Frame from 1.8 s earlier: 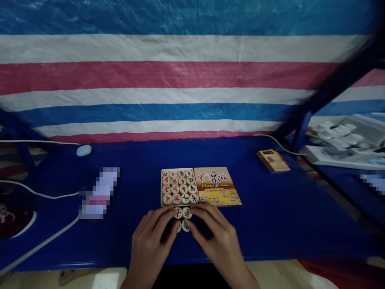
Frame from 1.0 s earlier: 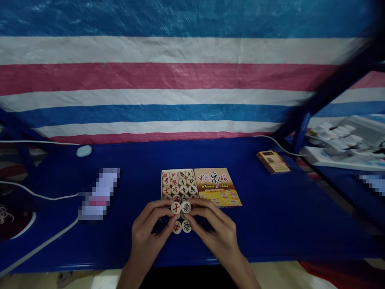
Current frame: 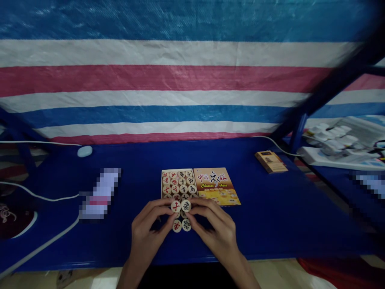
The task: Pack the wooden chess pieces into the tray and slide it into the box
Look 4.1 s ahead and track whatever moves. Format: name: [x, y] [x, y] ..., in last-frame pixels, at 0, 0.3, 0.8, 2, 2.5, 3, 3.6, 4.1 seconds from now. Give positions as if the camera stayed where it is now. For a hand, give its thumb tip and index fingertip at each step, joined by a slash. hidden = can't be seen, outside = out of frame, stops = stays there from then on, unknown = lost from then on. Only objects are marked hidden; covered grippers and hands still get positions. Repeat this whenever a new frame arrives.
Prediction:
round wooden chess piece with red character: [176, 206] [176, 207] [175, 186] [175, 181] stops
round wooden chess piece with black character: [186, 206] [186, 206] [185, 186] [182, 181] stops
round wooden chess piece with red character: [177, 226] [177, 226] [177, 226] [177, 226] [176, 226] [176, 231] [175, 208] [176, 210]
round wooden chess piece with black character: [186, 225] [186, 225] [186, 225] [186, 225] [186, 225] [186, 231] [185, 208] [186, 209]
left hand: [173, 215]/[174, 215] [172, 214]/[174, 215] [172, 190]/[174, 185] [169, 216]/[175, 212] [172, 233]/[178, 226] [170, 235]/[172, 225] [172, 213]/[174, 202] [174, 215]/[174, 207]
right hand: [193, 215]/[189, 214] [192, 214]/[189, 213] [191, 190]/[191, 192] [196, 216]/[189, 209] [193, 237]/[183, 219] [191, 239]/[185, 228] [189, 214]/[186, 202] [189, 217]/[186, 203]

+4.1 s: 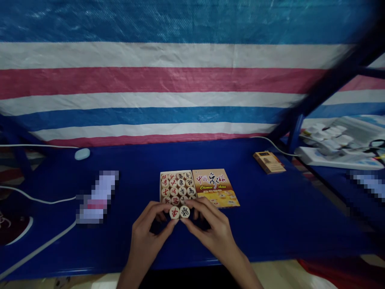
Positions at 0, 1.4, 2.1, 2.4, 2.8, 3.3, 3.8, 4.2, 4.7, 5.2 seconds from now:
round wooden chess piece with red character: [174, 213] [159, 171] [164, 175] stops
round wooden chess piece with black character: [185, 212] [194, 173] [189, 173] stops
round wooden chess piece with red character: [174, 215] [174, 215] [174, 215] [174, 215] [174, 215] [174, 215] [175, 224] [175, 226] [179, 217] [176, 218]
round wooden chess piece with black character: [184, 215] [184, 215] [184, 215] [184, 215] [184, 215] [184, 215] [186, 224] [188, 226] [189, 215] [187, 218]
left hand: [173, 218]/[173, 209] [160, 177]/[160, 171] [162, 176]/[165, 172] [163, 177]/[165, 172] [160, 177]/[163, 174] [168, 226]/[171, 218] [174, 229]/[174, 219] [172, 231]/[175, 219] [177, 224]/[179, 215] [174, 223]/[177, 213]
right hand: [188, 220]/[185, 205] [196, 179]/[195, 172] [191, 176]/[189, 172] [192, 174]/[189, 175] [192, 178]/[188, 179] [191, 226]/[188, 213] [188, 232]/[184, 215] [189, 234]/[186, 217] [192, 225]/[185, 208] [190, 226]/[184, 210]

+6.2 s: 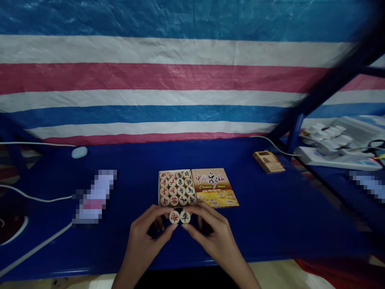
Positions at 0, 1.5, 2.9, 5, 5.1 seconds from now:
round wooden chess piece with red character: [174, 217] [174, 218] [168, 207] [171, 175] [171, 175]
round wooden chess piece with black character: [185, 217] [185, 216] [186, 211] [178, 174] [178, 174]
left hand: [173, 224]/[174, 213] [174, 225]/[174, 217] [167, 212]/[167, 201] [165, 173]/[168, 172] [165, 172]/[168, 172]

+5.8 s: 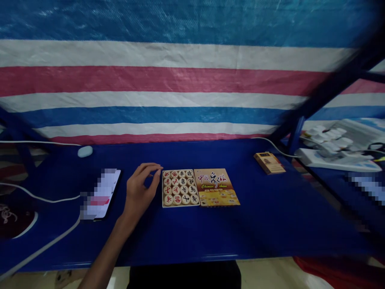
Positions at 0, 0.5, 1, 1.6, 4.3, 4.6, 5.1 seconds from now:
yellow Chinese chess box lid: [216, 186] [219, 198] [212, 190] [181, 188] stops
left hand: [160, 173]/[164, 170] [188, 246]/[199, 234] [189, 247]/[207, 229] [164, 209]/[168, 191] [168, 198]/[168, 181] [167, 199]/[167, 181] [170, 210]/[170, 186]

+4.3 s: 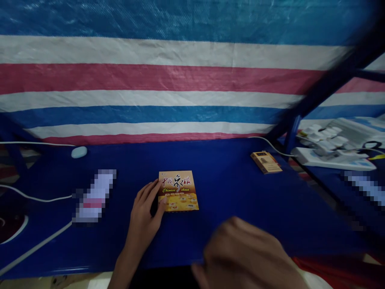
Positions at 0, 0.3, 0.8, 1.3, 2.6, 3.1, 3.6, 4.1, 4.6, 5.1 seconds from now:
left hand: [163, 199]/[163, 182] [162, 200]/[163, 182] [166, 211]/[165, 187] stops

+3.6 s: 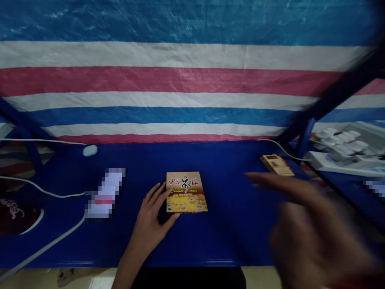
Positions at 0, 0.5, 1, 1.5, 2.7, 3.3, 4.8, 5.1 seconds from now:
yellow Chinese chess box lid: [186, 192] [186, 192] [186, 192] [185, 191] [227, 193] [220, 191] stops
left hand: [174, 211]/[172, 187] [174, 211]/[164, 183] [174, 211]/[168, 185] [173, 211]/[168, 186] [169, 206]/[164, 184] [172, 209]/[168, 186] [171, 208]/[172, 201] [169, 209]/[171, 200]

